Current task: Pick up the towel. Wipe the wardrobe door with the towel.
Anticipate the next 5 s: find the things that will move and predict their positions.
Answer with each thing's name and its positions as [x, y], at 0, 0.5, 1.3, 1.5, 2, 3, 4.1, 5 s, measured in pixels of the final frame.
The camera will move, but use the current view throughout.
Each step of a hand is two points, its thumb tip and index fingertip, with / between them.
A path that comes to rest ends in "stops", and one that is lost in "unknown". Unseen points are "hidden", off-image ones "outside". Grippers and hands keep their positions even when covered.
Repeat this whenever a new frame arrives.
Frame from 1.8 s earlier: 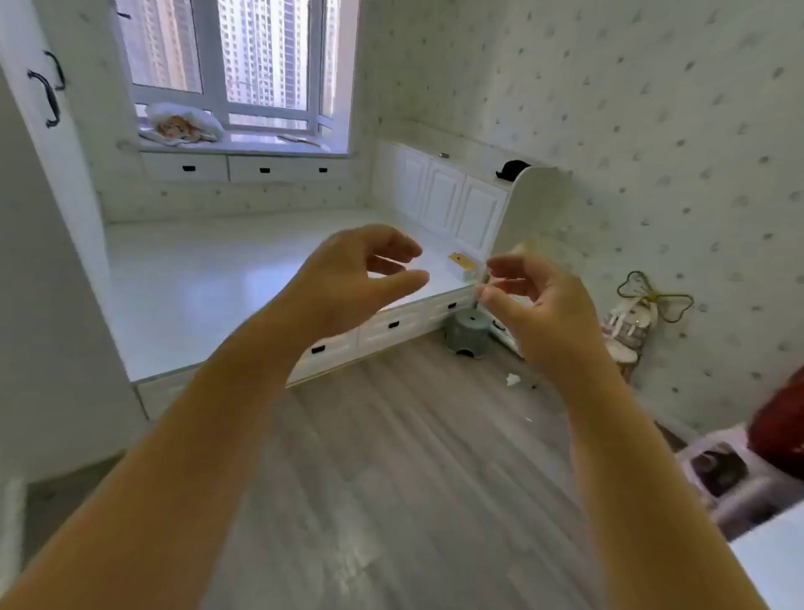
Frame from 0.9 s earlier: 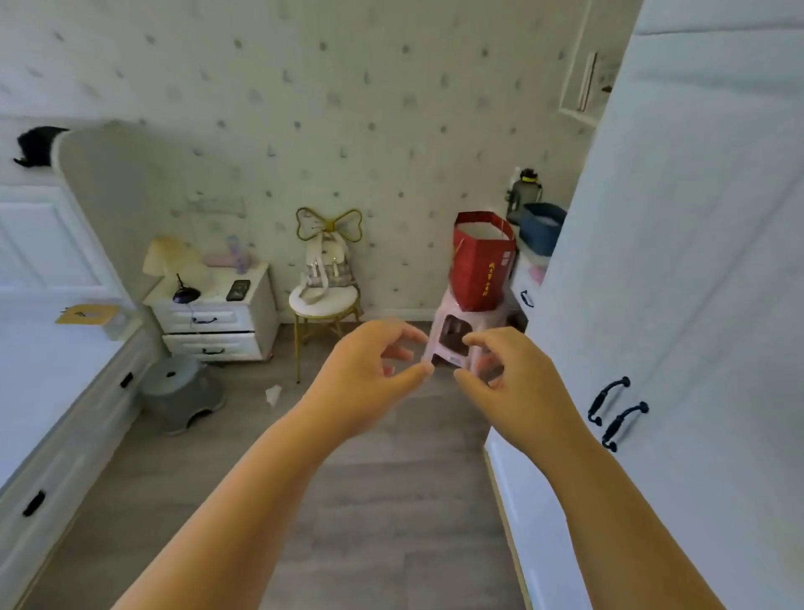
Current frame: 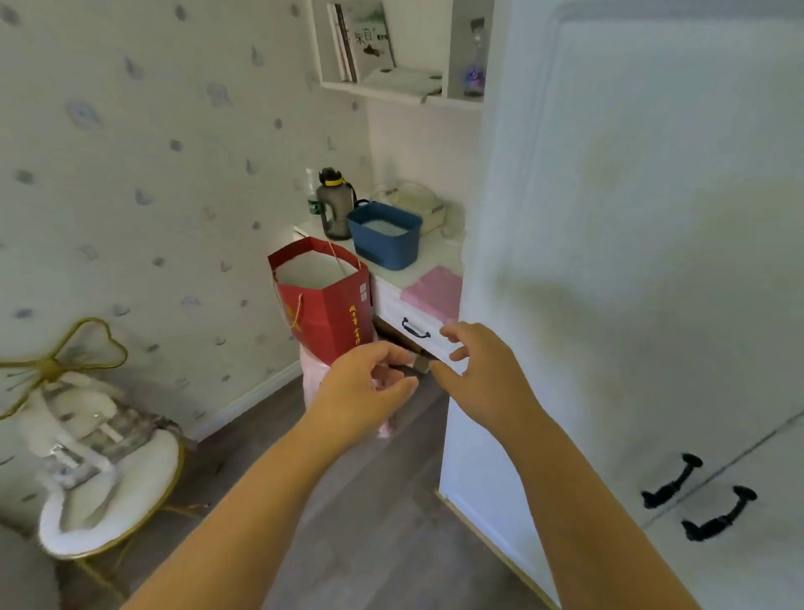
pink and grey towel: [435, 293] [435, 293] [448, 292] [450, 296] [435, 247] [464, 65] hidden hidden
left hand: [409, 380]/[415, 365] [400, 269]/[400, 255] [423, 280]/[416, 280] [432, 281]/[425, 289] [450, 215]/[449, 218] outside unknown
right hand: [430, 358]/[438, 325] [410, 286]/[424, 266] [420, 297]/[447, 285] [420, 298]/[447, 291] [454, 233]/[465, 229] outside unknown

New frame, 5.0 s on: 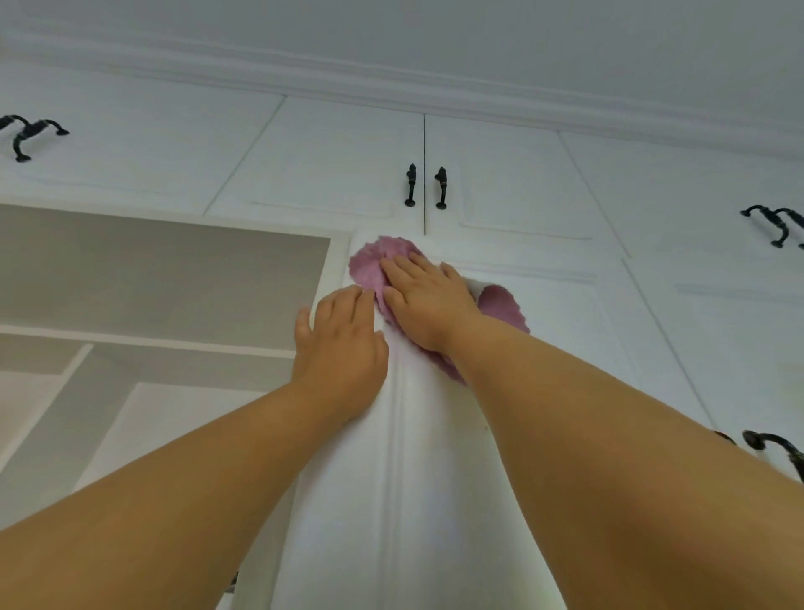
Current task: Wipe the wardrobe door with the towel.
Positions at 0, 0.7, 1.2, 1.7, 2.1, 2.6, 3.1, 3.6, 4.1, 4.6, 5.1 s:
pink and grey towel: [433, 302] [527, 324] [602, 345] [595, 350] [486, 320] [469, 385] [492, 458] [462, 374] [575, 462] [632, 534] [642, 450]
left hand: [376, 325]/[366, 283] [377, 331]/[365, 301] [374, 333]/[364, 296] [376, 335]/[368, 300] [356, 337]/[365, 298] [357, 348]/[372, 317] [376, 375]/[370, 337] [355, 400]/[353, 347] [408, 419]/[396, 359] [405, 422]/[392, 366] [408, 426]/[393, 369]
right hand: [389, 284]/[382, 257] [476, 293]/[478, 278] [570, 314]/[587, 299] [550, 318]/[557, 300] [426, 293]/[416, 274] [399, 365]/[387, 326] [407, 437]/[401, 394] [395, 348]/[401, 305] [503, 420]/[510, 369] [555, 483]/[567, 433] [587, 413]/[587, 360]

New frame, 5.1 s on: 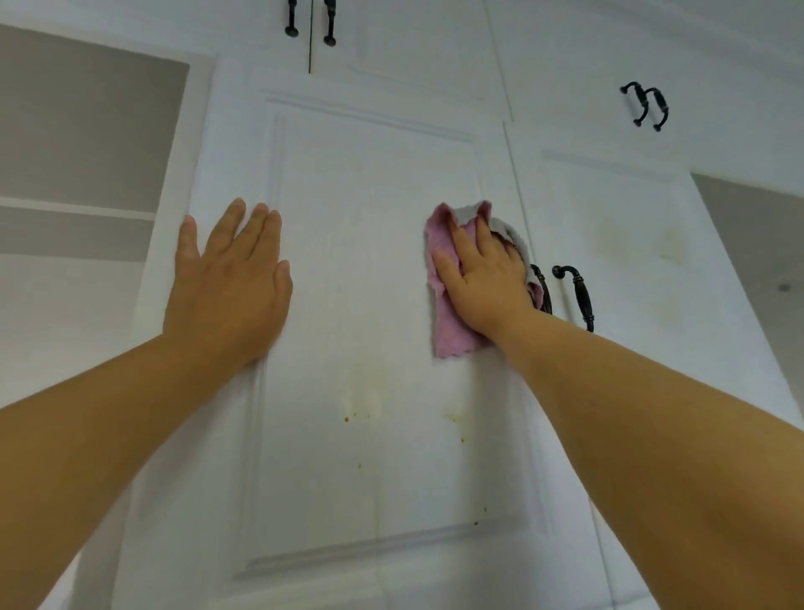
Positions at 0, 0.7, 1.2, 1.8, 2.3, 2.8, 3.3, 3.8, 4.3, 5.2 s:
pink and grey towel: [477, 279] [485, 335] [406, 369] [381, 380] [332, 291] [311, 434] [468, 411] [443, 445] [507, 566] outside
left hand: [278, 259]/[264, 210] [279, 260]/[264, 218] [222, 306]/[223, 262] [217, 332]/[214, 274] [195, 347]/[194, 288] [200, 349]/[183, 290] [220, 381]/[218, 317] [223, 381]/[215, 319] [209, 399]/[204, 336] [210, 430]/[207, 365]
right hand: [441, 251]/[448, 208] [442, 309]/[459, 265] [353, 332]/[369, 282] [310, 367]/[328, 311] [269, 270]/[273, 219] [243, 415]/[248, 356] [399, 384]/[423, 343] [374, 443]/[386, 380] [468, 521]/[497, 472] outside/[421, 546]

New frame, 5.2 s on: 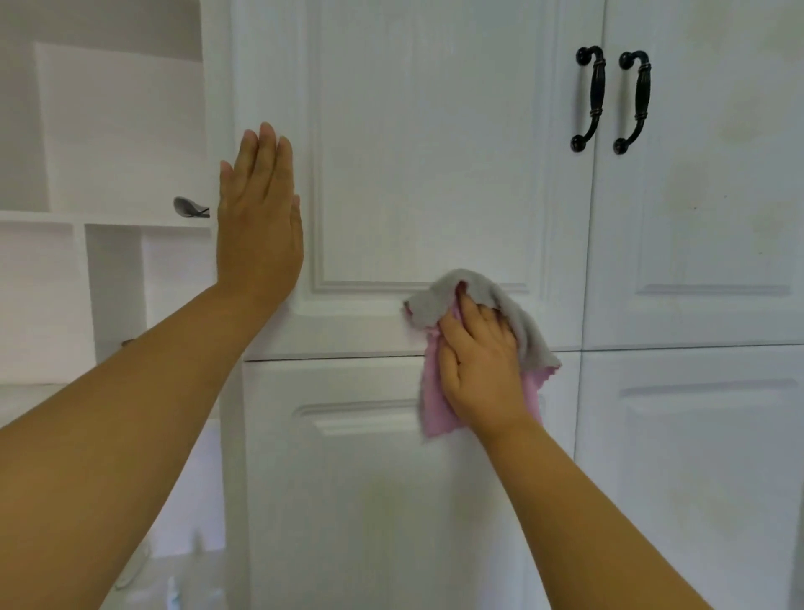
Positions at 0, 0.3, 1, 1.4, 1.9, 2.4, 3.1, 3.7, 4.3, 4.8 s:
pink and grey towel: [477, 352] [458, 366] [505, 324] [508, 315] [575, 302] [614, 336] hidden [6, 513] [199, 403] [170, 442]
white wardrobe door with black handle: [425, 91] [425, 91] [425, 91] [425, 91] [425, 91] [475, 54] outside hidden outside outside
left hand: [282, 192]/[272, 136] [279, 220]/[275, 170] [270, 237]/[273, 185] [343, 240]/[351, 190] [546, 175]/[572, 128] [608, 172]/[619, 125] unknown
right hand: [447, 334]/[442, 299] [411, 338]/[412, 303] [448, 343]/[453, 285] [462, 300]/[465, 260] [545, 289]/[536, 246] [601, 295]/[610, 253] unknown

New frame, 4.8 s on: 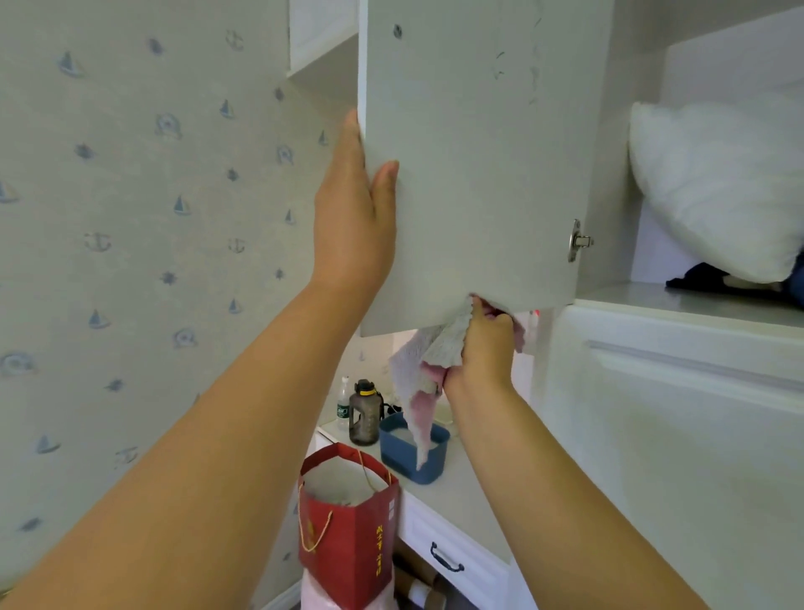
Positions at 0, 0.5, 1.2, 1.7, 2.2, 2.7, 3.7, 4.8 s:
pink and grey towel: [513, 323] [496, 333] [598, 367] [618, 366] outside [797, 451] [801, 424] outside
white wardrobe door with black handle: [480, 107] [488, 97] [491, 107] [451, 153] [460, 171] [607, 133] [775, 25] [775, 25]
left hand: [382, 160]/[351, 107] [382, 166]/[350, 115] [514, 358]/[563, 324] [523, 342]/[501, 309] [531, 357]/[519, 296] [589, 379]/[591, 340] [617, 360]/[652, 304] outside

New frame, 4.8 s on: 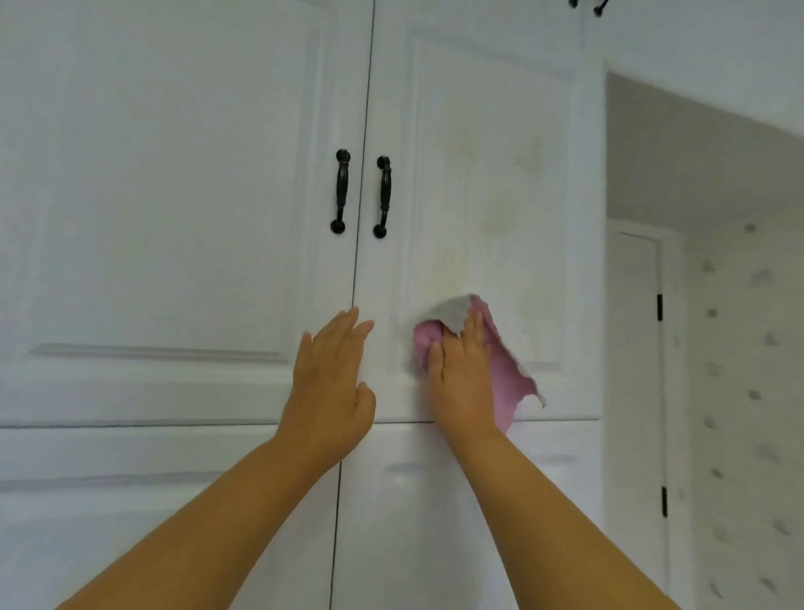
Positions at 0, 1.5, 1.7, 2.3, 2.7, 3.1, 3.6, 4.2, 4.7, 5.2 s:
pink and grey towel: [477, 362] [469, 105] [538, 124] [473, 119] [560, 155] [510, 180] [473, 164] [539, 195] [461, 220] [489, 181]
left hand: [358, 383]/[368, 321] [414, 112]/[394, 90] [414, 112]/[391, 93] [394, 114]/[388, 106] [406, 107]/[391, 108] [396, 112]/[386, 106] [385, 130]/[391, 93] [383, 144]/[387, 98] [386, 153]/[388, 109] [380, 164]/[386, 114]
right hand: [438, 338]/[446, 322] [432, 75]/[452, 35] [512, 89]/[529, 69] [446, 99]/[452, 55] [535, 123]/[553, 88] [483, 160]/[491, 119] [443, 136]/[451, 102] [519, 162]/[535, 139] [426, 213]/[427, 167] [446, 146]/[470, 114]

